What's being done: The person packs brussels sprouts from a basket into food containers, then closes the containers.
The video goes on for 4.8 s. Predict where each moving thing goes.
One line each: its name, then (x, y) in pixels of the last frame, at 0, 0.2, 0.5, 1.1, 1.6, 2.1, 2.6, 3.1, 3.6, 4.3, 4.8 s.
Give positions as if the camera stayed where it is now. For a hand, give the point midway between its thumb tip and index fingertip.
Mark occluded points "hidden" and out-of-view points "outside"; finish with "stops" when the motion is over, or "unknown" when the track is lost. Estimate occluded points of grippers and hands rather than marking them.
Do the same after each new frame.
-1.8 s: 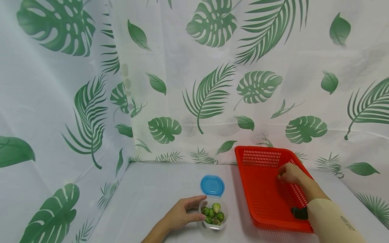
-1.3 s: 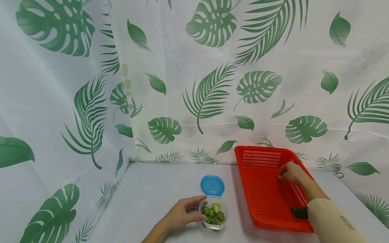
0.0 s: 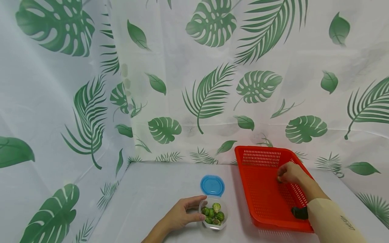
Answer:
small green brussels sprout: (280, 180) (280, 179) (278, 179) (275, 177) (270, 170) (268, 163) (261, 158) (255, 155) (250, 156) (237, 161) (231, 166)
right hand: (283, 176) (283, 176) (283, 175) (281, 173) (276, 167) (273, 161) (267, 156) (262, 154) (256, 156) (244, 161) (238, 166)

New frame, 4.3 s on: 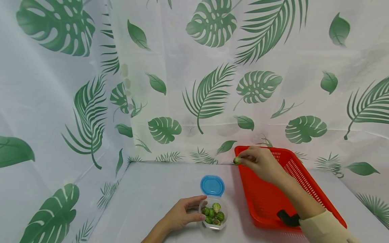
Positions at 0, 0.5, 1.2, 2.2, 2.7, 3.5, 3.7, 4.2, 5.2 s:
small green brussels sprout: (237, 161) (231, 166) (223, 175) (217, 190) (215, 196) (214, 202) (214, 205) (213, 212) (214, 213)
right hand: (244, 161) (238, 166) (231, 175) (223, 189) (221, 194) (220, 200) (220, 203) (219, 210) (219, 211)

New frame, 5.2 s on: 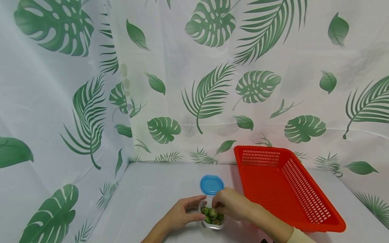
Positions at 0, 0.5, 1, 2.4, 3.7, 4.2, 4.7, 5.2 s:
right hand: (219, 211) (221, 212) (220, 212) (216, 181) (224, 179) (223, 184) stops

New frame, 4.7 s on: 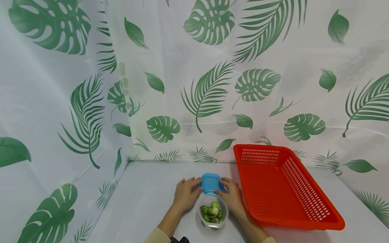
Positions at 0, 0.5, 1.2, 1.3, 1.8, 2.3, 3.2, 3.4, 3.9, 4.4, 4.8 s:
blue plastic container lid: (211, 184) (210, 182) (210, 178) (211, 178) (211, 178) (209, 180) (212, 191) (211, 195) (212, 203) (213, 206) (213, 208)
left hand: (208, 183) (208, 182) (208, 178) (208, 178) (208, 178) (206, 180) (207, 190) (207, 193) (207, 199) (208, 204) (209, 206)
right hand: (224, 185) (224, 182) (225, 177) (226, 176) (225, 177) (223, 178) (225, 183) (224, 186) (224, 190) (224, 192) (224, 194)

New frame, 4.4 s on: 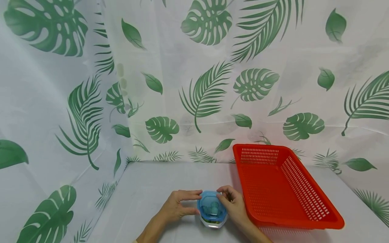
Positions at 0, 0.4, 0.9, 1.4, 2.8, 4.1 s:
right hand: (223, 192) (224, 194) (222, 195) (218, 196) (217, 204) (217, 203)

